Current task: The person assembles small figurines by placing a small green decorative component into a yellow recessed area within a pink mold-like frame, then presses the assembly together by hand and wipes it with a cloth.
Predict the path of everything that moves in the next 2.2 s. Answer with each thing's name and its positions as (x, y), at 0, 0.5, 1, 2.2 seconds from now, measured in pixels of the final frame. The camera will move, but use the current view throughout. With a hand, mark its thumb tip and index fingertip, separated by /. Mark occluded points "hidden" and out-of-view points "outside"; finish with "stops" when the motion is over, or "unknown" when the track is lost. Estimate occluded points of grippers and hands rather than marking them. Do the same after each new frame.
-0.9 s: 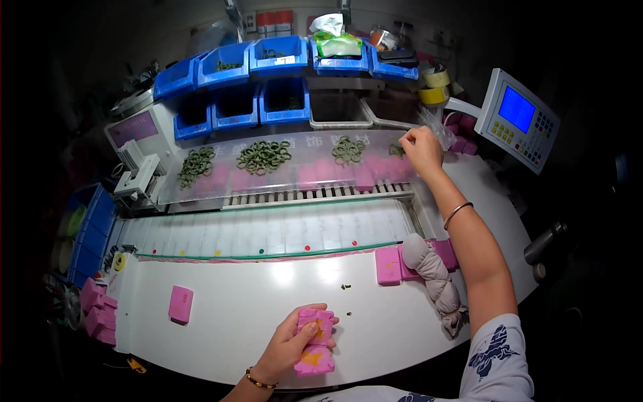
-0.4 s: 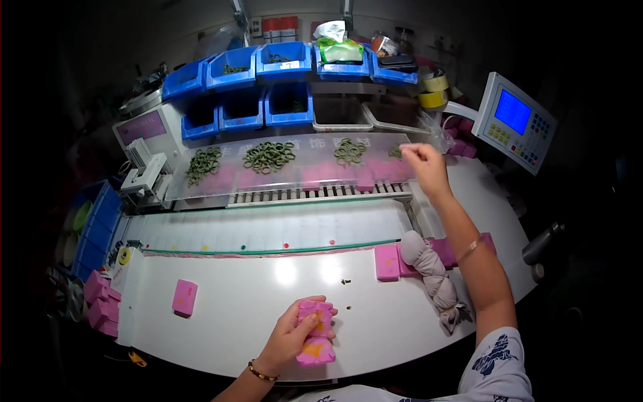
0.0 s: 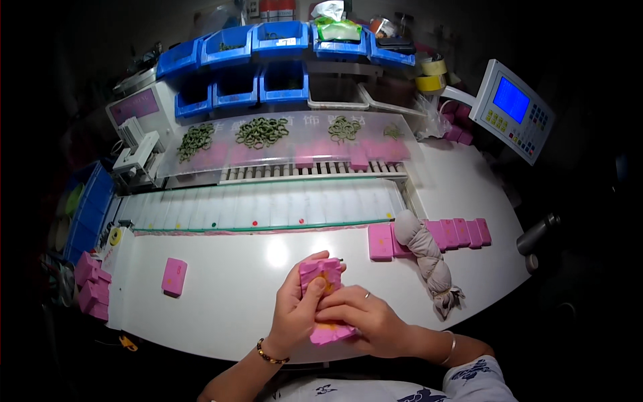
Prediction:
pink two-part mold with yellow recess: (325, 299) (316, 287) (304, 290) (287, 275)
twisted whitish cloth bundle: (428, 257) (428, 257) (428, 257) (320, 318)
small green component: hidden (310, 274) (297, 276) hidden
left hand: (320, 278)/(326, 254) (298, 258)/(333, 263) (281, 255)/(317, 259) (268, 264)/(295, 259)
right hand: (336, 334)/(323, 316) (325, 317)/(311, 306) (385, 277)/(384, 250) (334, 330)/(299, 313)

